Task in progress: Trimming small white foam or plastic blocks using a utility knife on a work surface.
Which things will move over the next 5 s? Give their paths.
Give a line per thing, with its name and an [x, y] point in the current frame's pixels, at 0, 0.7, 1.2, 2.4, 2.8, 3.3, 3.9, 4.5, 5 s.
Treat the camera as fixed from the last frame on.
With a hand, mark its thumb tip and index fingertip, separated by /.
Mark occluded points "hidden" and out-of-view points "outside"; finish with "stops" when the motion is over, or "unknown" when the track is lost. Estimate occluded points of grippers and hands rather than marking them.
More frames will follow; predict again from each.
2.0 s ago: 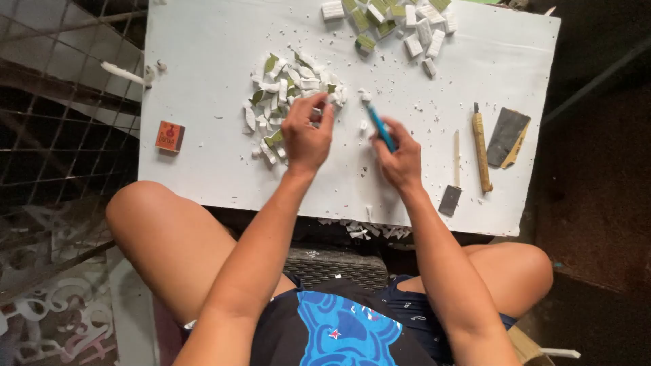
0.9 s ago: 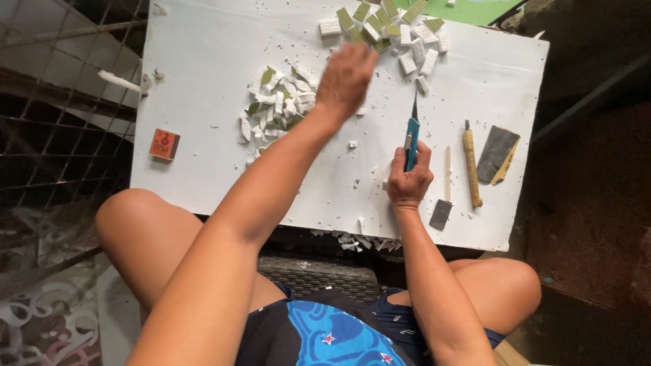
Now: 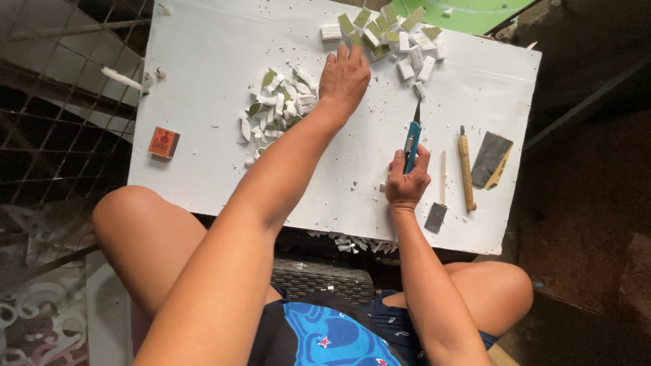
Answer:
blue utility knife: [412, 141] [377, 178] [377, 148] [364, 166] stops
small white foam block with green face: [355, 42] [349, 144] stops
left hand: [355, 72]/[356, 72] [358, 142]/[357, 131] [357, 140]/[356, 133] stops
right hand: [402, 150]/[407, 147] [369, 194]/[373, 184] [371, 167]/[379, 146] [367, 187]/[369, 157] stops

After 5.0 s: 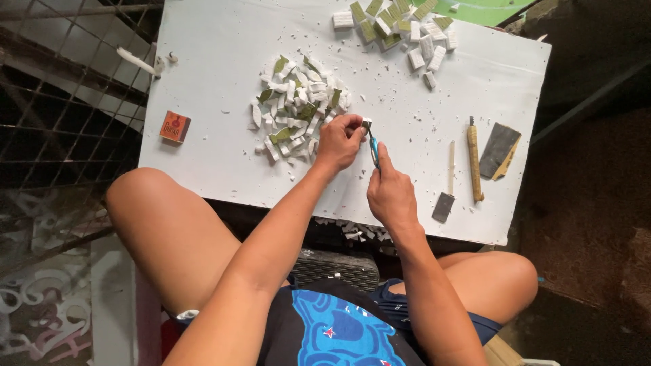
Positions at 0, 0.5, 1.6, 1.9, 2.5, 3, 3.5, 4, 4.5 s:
blue utility knife: [374, 149] [375, 150] [373, 149] [389, 166] [380, 156] [377, 155] [401, 135] [406, 120] [400, 186]
right hand: [378, 174]/[379, 145] [377, 172]/[380, 144] [373, 169]/[376, 142] [392, 184]/[397, 154] [380, 168]/[385, 148] [378, 166]/[381, 146] [385, 150]/[400, 137] [385, 135]/[401, 123] [398, 201]/[404, 183]

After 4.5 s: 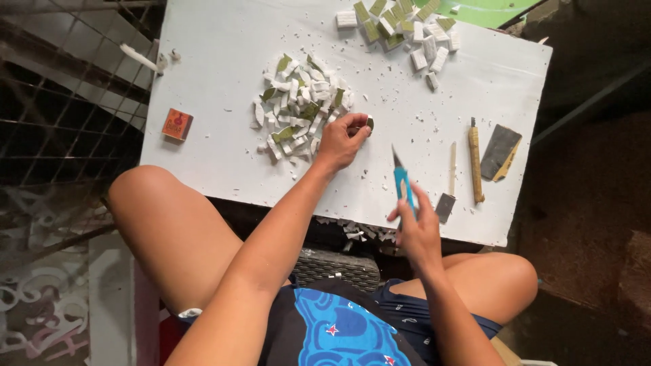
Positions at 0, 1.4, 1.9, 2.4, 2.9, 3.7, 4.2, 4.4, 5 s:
blue utility knife: [403, 186] [384, 146] [387, 152] [387, 155] [386, 155] [383, 158] [382, 153] stops
right hand: [401, 201]/[407, 183] [388, 160]/[390, 139] [393, 157]/[392, 141] [392, 160]/[391, 144] [391, 160]/[390, 143] [389, 163]/[389, 147] [387, 158]/[387, 142] stops

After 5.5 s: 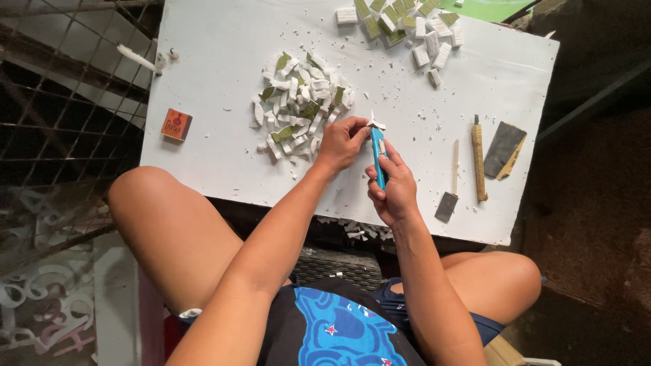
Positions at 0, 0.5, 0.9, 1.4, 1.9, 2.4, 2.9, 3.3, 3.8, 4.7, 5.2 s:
blue utility knife: [378, 153] [397, 160] [383, 157] [382, 157] [385, 152] [397, 114] [382, 185] [411, 150] [411, 148] [412, 148] [389, 159]
small white foam block with green face: [374, 125] [376, 126] [374, 127] [374, 131] [371, 128] [376, 128] [359, 116] hidden hidden hidden hidden
small white foam block with green face: [347, 16] [347, 16] [347, 16] [347, 16] [347, 16] [347, 16] [347, 16] [347, 16] [350, 12] [373, 127] [373, 123]
left hand: [369, 127]/[372, 125] [371, 128]/[373, 125] [370, 129]/[372, 124] [371, 128]/[371, 123] [370, 128]/[372, 123] [374, 130]/[374, 126] [362, 120]/[361, 111] [307, 94]/[301, 86] [344, 27]/[346, 8] [374, 129]/[374, 115] [373, 125]/[375, 113]
right hand: [383, 157]/[384, 140] [398, 177]/[406, 146] [384, 175]/[387, 146] [383, 176]/[386, 145] [385, 170]/[389, 139] [380, 130]/[394, 117] [369, 202]/[380, 188] [403, 160]/[414, 152] [405, 157]/[414, 150] [402, 156]/[416, 147] [386, 172]/[393, 147]

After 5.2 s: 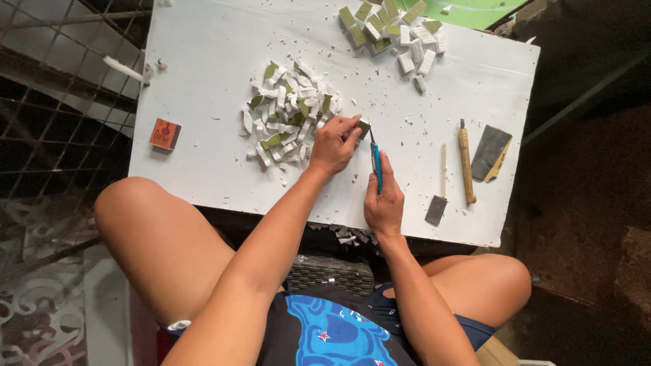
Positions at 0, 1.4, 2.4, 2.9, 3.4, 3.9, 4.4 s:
blue utility knife: [376, 163] [376, 158] [374, 153] [373, 149] stops

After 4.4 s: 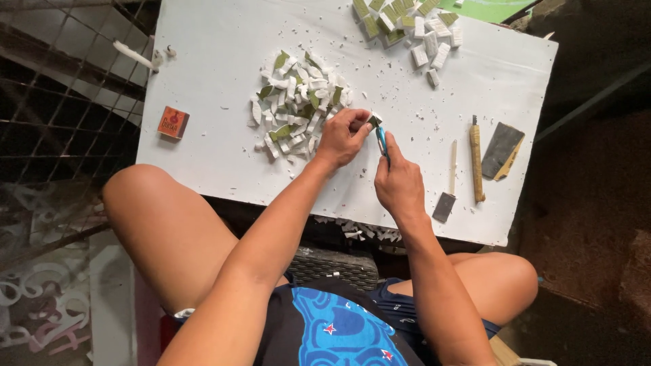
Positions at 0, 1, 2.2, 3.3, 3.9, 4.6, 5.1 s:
blue utility knife: [381, 141] [378, 147] [386, 150] [384, 153] [401, 166] [400, 110] [418, 127]
right hand: [384, 161]/[387, 135] [374, 164]/[378, 138] [388, 161]/[390, 142] [388, 161]/[388, 141] [401, 174]/[410, 147] [380, 127]/[377, 125] [394, 143]/[390, 139]

